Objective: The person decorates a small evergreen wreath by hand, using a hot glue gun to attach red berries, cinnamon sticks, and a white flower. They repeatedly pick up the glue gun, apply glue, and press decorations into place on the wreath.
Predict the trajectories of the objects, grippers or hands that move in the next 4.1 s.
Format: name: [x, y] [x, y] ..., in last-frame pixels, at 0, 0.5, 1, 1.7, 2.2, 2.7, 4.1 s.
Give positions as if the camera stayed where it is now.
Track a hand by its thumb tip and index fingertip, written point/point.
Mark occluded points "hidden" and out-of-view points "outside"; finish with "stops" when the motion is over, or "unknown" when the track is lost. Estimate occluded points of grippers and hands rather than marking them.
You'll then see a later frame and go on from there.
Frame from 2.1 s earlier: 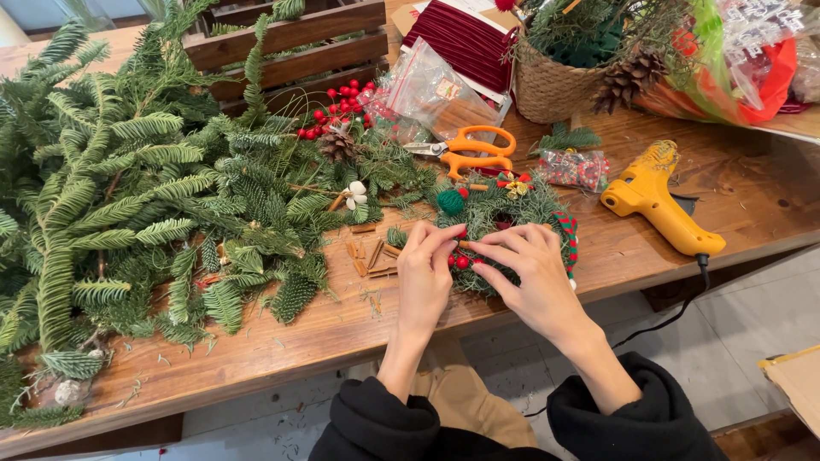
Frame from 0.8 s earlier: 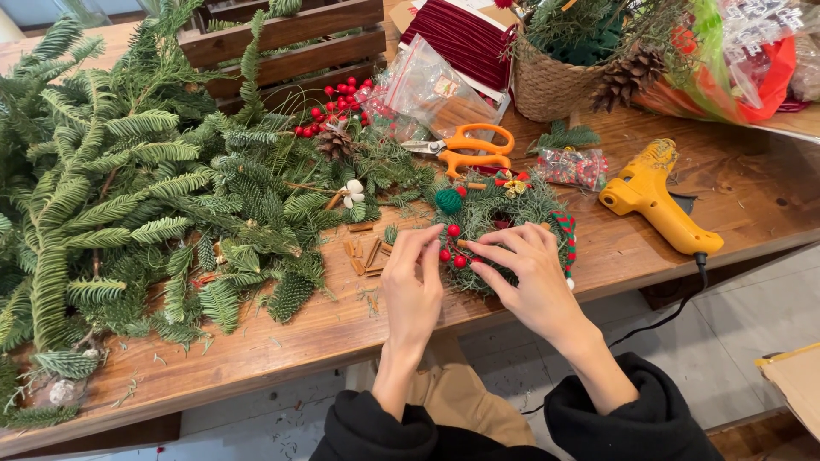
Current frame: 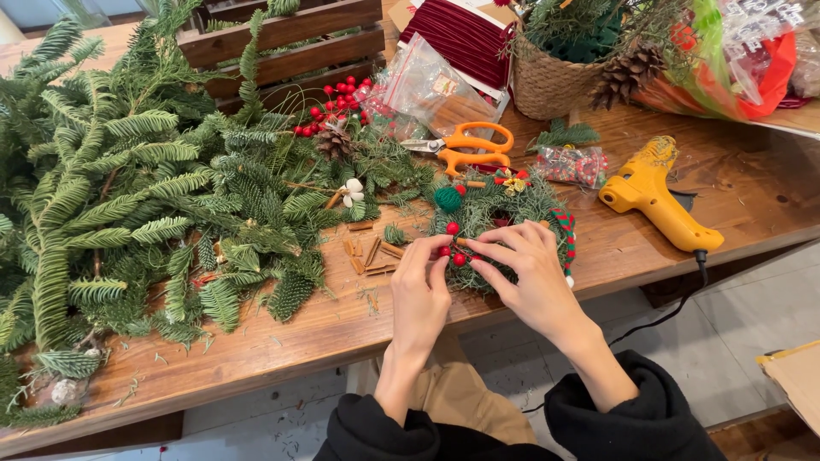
left hand: [445, 256]/[454, 239] [444, 256]/[452, 242] [443, 256]/[451, 244] [446, 259]/[451, 224] [449, 261]/[455, 224] stops

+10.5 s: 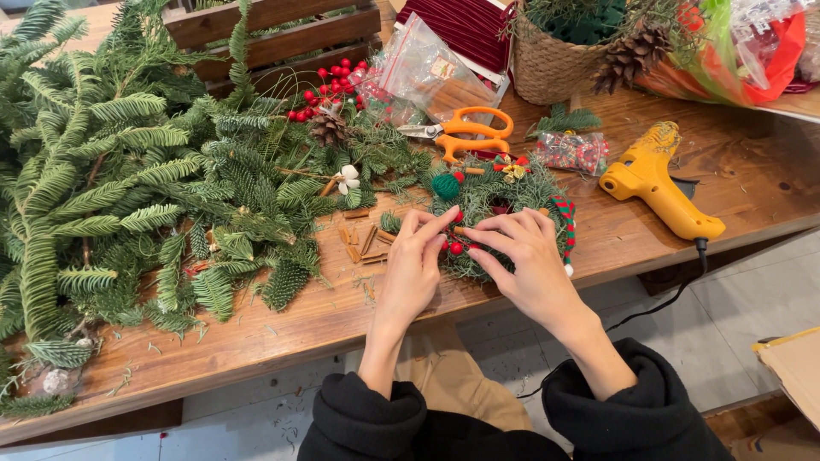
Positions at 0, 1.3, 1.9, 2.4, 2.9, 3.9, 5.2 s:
yellow hot glue gun: [650, 175] [650, 175] [650, 175] [650, 175] [650, 175] [650, 175] [768, 160]
left hand: [438, 237]/[457, 207] [438, 237]/[457, 207] [438, 237]/[457, 207] [439, 238]/[458, 207] [439, 236]/[457, 206] [439, 233]/[445, 199] [448, 218]/[450, 219]
right hand: [471, 250]/[467, 237] [471, 251]/[467, 237] [471, 250]/[468, 237] [471, 251]/[468, 237] [471, 250]/[468, 237] [505, 229]/[495, 218] [739, 255]/[706, 194]

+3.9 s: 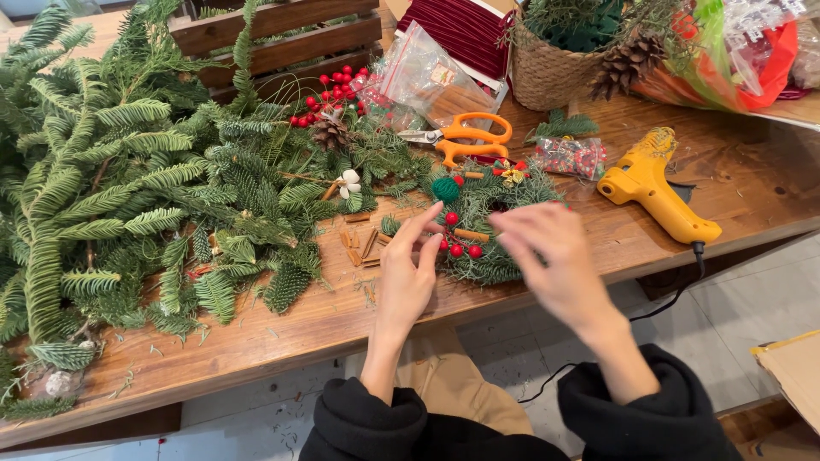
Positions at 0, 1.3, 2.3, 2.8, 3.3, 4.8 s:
yellow hot glue gun: [647, 181] [760, 166] [578, 242] [576, 243] [606, 239] [660, 188]
left hand: [437, 237]/[443, 204] [446, 223]/[448, 224] [440, 224]/[449, 221] [441, 223]/[449, 222] [446, 221]/[451, 223] [456, 227]/[456, 222]
right hand: [503, 234]/[492, 222] [732, 259]/[700, 199] [583, 314]/[545, 265] [583, 316]/[542, 267] [600, 319]/[567, 255] [535, 226]/[518, 205]

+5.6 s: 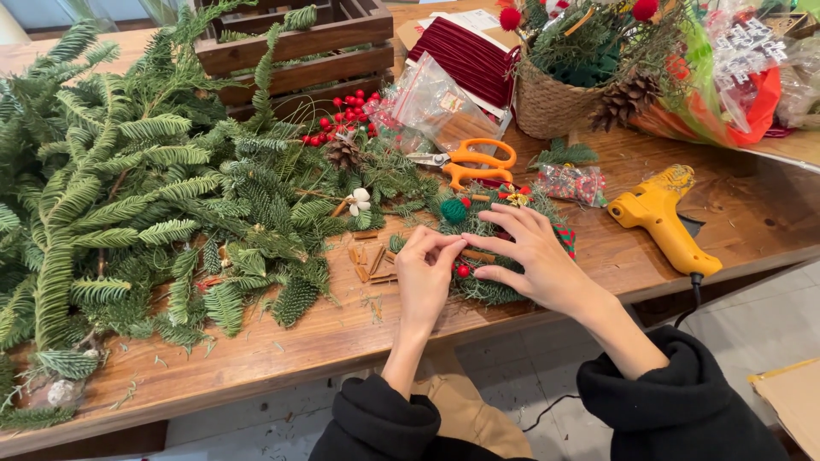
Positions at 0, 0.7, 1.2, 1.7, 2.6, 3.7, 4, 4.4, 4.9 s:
left hand: [462, 243]/[462, 235] [452, 268]/[453, 255] [451, 265]/[452, 252] [454, 259]/[451, 252] [449, 255]/[450, 252] stops

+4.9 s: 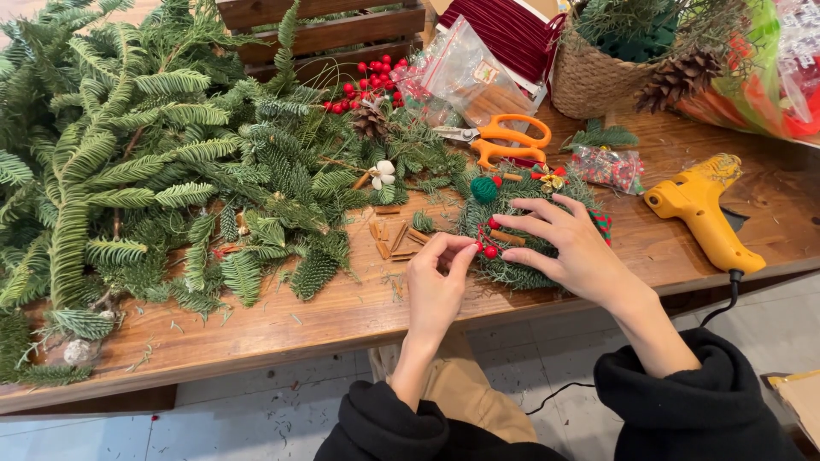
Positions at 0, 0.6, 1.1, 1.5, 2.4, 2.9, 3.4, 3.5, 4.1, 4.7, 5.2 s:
left hand: [475, 247]/[477, 243] [476, 249]/[479, 245] [475, 248]/[477, 245] [475, 248]/[477, 246] [475, 247]/[477, 245] [474, 248]/[477, 245] [474, 248]/[478, 245] [474, 247]/[477, 245] [474, 246]/[478, 243] [460, 238]/[464, 229] [437, 230]/[451, 228]
right hand: [501, 255]/[496, 223] [502, 258]/[495, 224] [500, 256]/[494, 223] [500, 257]/[494, 224] [500, 257]/[493, 223] [500, 257]/[493, 224] [500, 257]/[493, 223] [500, 258]/[493, 223] [533, 228]/[528, 221] [535, 253]/[534, 245] [550, 229]/[545, 243]

